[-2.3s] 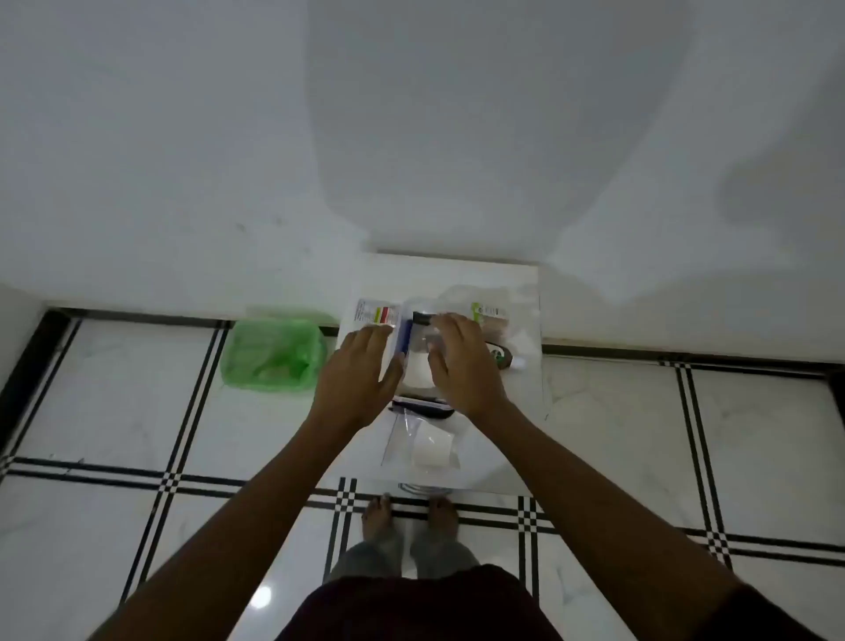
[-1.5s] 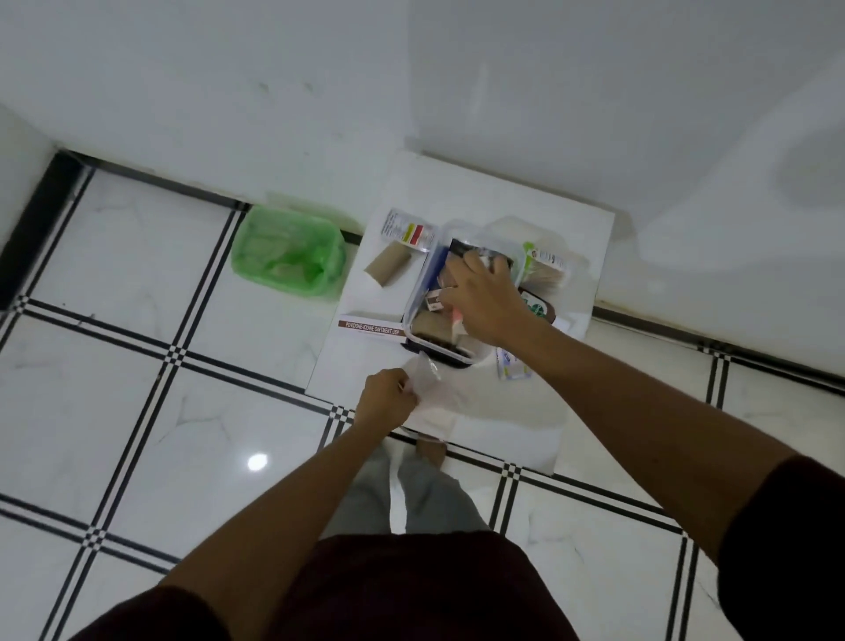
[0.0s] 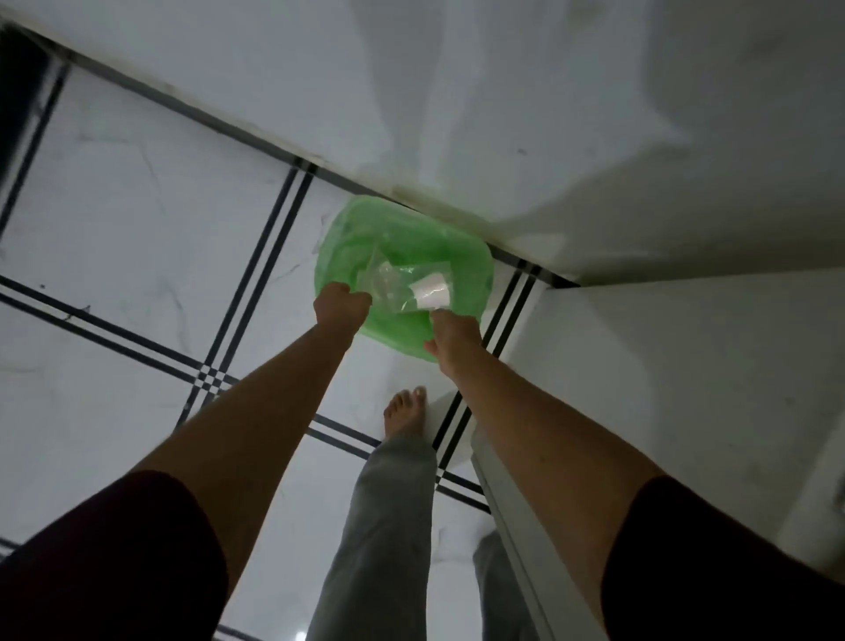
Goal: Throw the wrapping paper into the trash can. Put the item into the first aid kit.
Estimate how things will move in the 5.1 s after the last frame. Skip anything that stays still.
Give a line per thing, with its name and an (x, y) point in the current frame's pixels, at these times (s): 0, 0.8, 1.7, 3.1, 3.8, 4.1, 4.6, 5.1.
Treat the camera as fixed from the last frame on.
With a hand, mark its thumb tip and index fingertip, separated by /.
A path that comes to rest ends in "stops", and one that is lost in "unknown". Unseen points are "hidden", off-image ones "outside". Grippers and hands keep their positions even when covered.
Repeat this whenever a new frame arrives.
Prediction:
clear plastic wrapper: (407, 287) hidden (436, 328) stops
long white and red ointment box: (691, 617) (691, 617) hidden outside outside outside outside outside
left hand: (367, 301)/(351, 291) outside unknown
right hand: (433, 317)/(444, 322) outside unknown

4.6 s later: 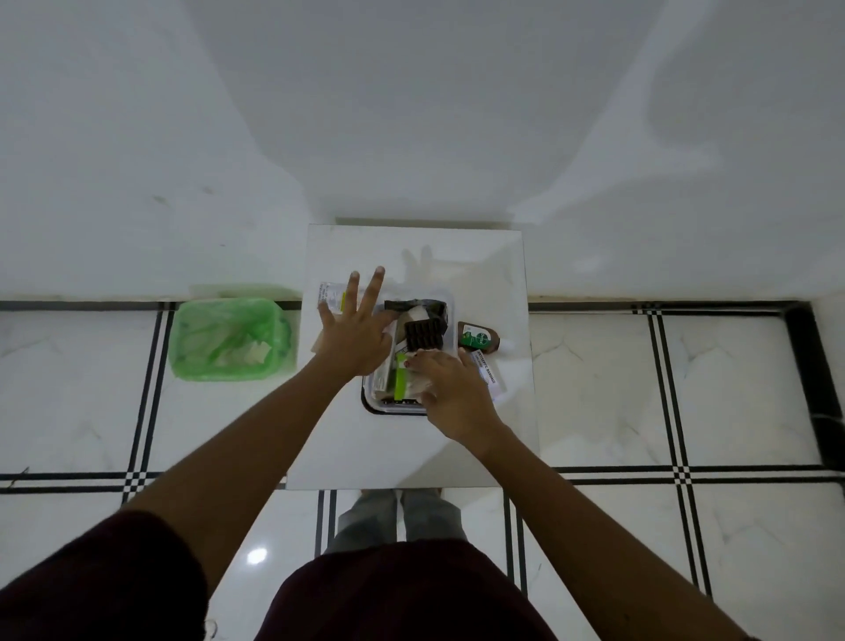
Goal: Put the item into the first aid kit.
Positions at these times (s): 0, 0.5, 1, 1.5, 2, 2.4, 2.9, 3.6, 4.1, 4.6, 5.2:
silver pill strip with red and yellow stripes: (338, 297) (338, 297) (350, 301) (343, 311) (340, 287) (384, 288) (404, 304) (391, 310) hidden hidden hidden
brown antiseptic bottle with green label: (479, 338) (475, 337) (474, 342) (487, 319) (404, 324) (407, 331) (409, 344) (417, 347) (416, 346) (427, 338) (419, 332)
left hand: (387, 330)/(396, 313) (350, 310)/(348, 287) (340, 307)/(340, 277) (337, 311)/(331, 294) (334, 284)/(330, 275) (375, 288)/(372, 287) (394, 303)/(387, 301) (387, 310)/(386, 319) (386, 335)/(378, 336) (398, 355)/(405, 338) (401, 357)/(400, 322)
right hand: (421, 396)/(412, 364) (473, 336)/(466, 312) (476, 351)/(469, 333) (473, 331)/(481, 300) (400, 329)/(394, 300) (410, 337)/(399, 310) (408, 352)/(408, 330) (420, 355)/(422, 334) (423, 355)/(421, 332) (422, 351)/(422, 314) (416, 345)/(419, 316)

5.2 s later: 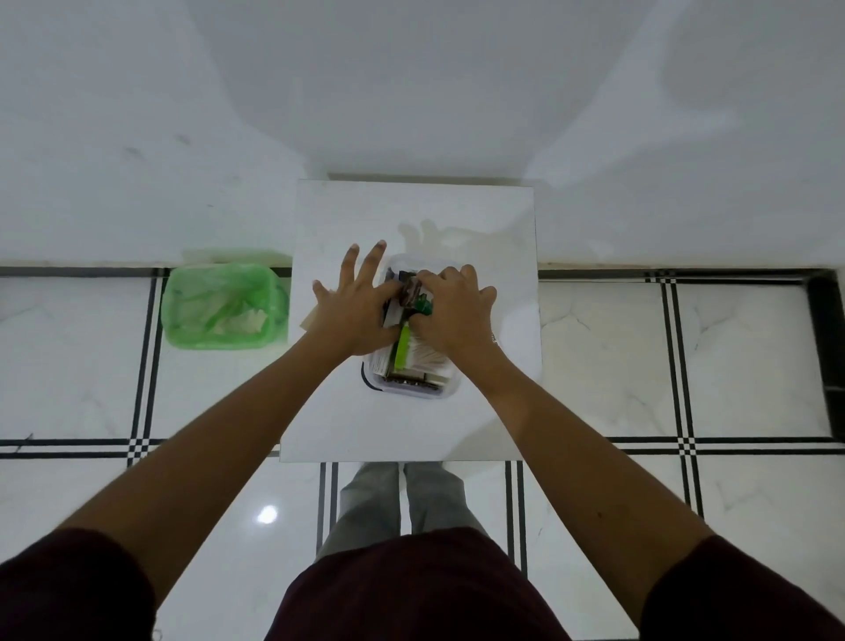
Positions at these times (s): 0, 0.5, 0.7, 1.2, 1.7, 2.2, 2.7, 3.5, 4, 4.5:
brown antiseptic bottle with green label: (420, 299) (417, 291) (417, 288) (413, 283) (424, 285) stops
tan bandage roll: (310, 320) (310, 320) (310, 320) (310, 320) (310, 320) (310, 320) (327, 313) (316, 288) (428, 305) (432, 322)
bunch of blue and white adhesive plasters: (478, 348) (478, 348) (478, 348) (478, 348) (478, 348) (478, 348) (478, 348) (484, 337) (512, 337) (463, 353)
left hand: (400, 325)/(399, 288) (396, 307)/(389, 291) (410, 342)/(407, 316) (411, 372)/(408, 350) (420, 367)/(412, 338) (406, 381)/(405, 362) (320, 332)/(306, 299) (325, 311)/(303, 277) (420, 322)/(417, 282) (411, 320)/(415, 310)
right hand: (417, 313)/(420, 281) (425, 301)/(421, 266) (431, 295)/(419, 266) (440, 309)/(436, 312) (440, 304)/(439, 311) (427, 372)/(434, 359) (491, 320)/(491, 318) (481, 339)/(491, 345) (515, 337)/(508, 323) (476, 334)/(468, 338)

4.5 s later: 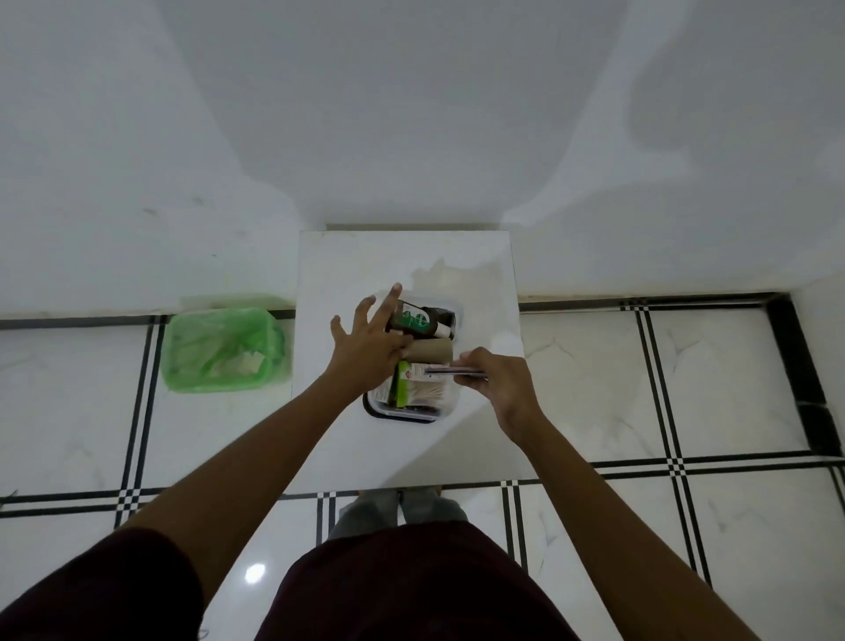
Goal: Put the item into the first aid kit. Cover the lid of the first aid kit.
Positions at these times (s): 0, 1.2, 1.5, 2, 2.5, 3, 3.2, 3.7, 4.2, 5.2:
cotton swab tub with green lid: (422, 386) (406, 371) (370, 367) (403, 374) hidden hidden hidden hidden hidden hidden
long white and red ointment box: (384, 386) (368, 359) (332, 360) (375, 364) hidden hidden hidden hidden hidden hidden
brown antiseptic bottle with green label: (419, 320) (395, 311) (351, 309) (394, 315) hidden hidden hidden hidden hidden hidden
tan bandage roll: (426, 350) (409, 337) (369, 333) (406, 341) hidden hidden hidden hidden hidden hidden
bunch of blue and white adhesive plasters: (456, 373) (404, 394) hidden hidden hidden hidden hidden hidden hidden hidden
clear plastic first aid box: (417, 355) (401, 350) (361, 342) (399, 346) (399, 351) (411, 354) (410, 361) (406, 352) stops
black lid with first aid label: (389, 415) (409, 411) (413, 365) (435, 307) (396, 344) (413, 348) (408, 357) (404, 349) stops
left hand: (406, 351)/(410, 341) (353, 375)/(369, 360) (319, 379)/(325, 353) (361, 381)/(356, 358) (371, 388)/(380, 358) (370, 354)/(365, 325) (356, 356)/(357, 334) (365, 360)/(363, 354) (366, 352)/(371, 370) (405, 357)/(385, 322)
right hand: (466, 359)/(459, 362) (439, 395)/(455, 398) (424, 392)/(433, 404) (422, 350)/(423, 336) (369, 400)/(377, 378) (373, 389)/(380, 378) (438, 349)/(451, 338) (440, 324)/(445, 315) (436, 320)/(441, 307) (411, 348)/(441, 316)

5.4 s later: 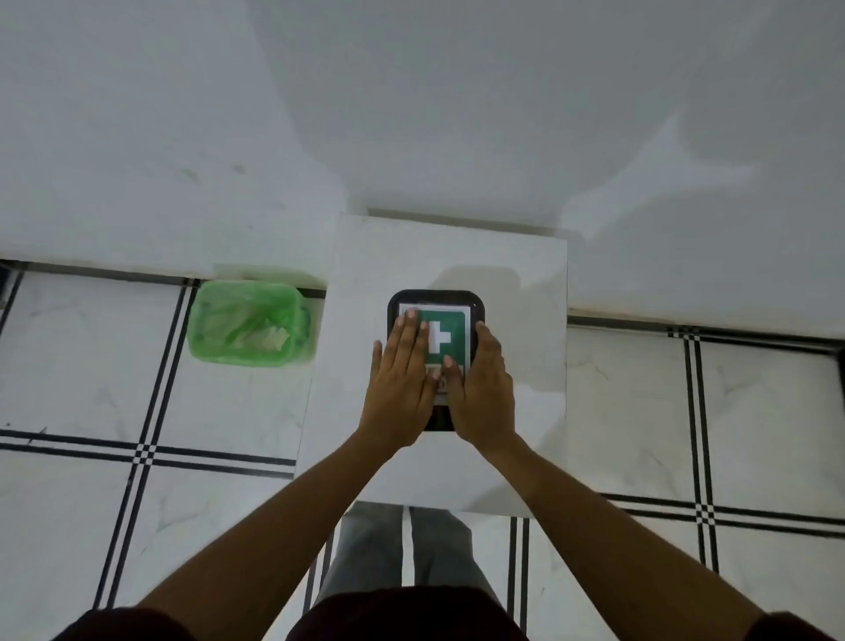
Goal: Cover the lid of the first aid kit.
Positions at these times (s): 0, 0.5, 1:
left hand: (433, 365)/(422, 323) (400, 275)/(399, 302) (397, 273)/(404, 303)
right hand: (453, 352)/(475, 324) (464, 285)/(463, 299) (462, 286)/(463, 304)

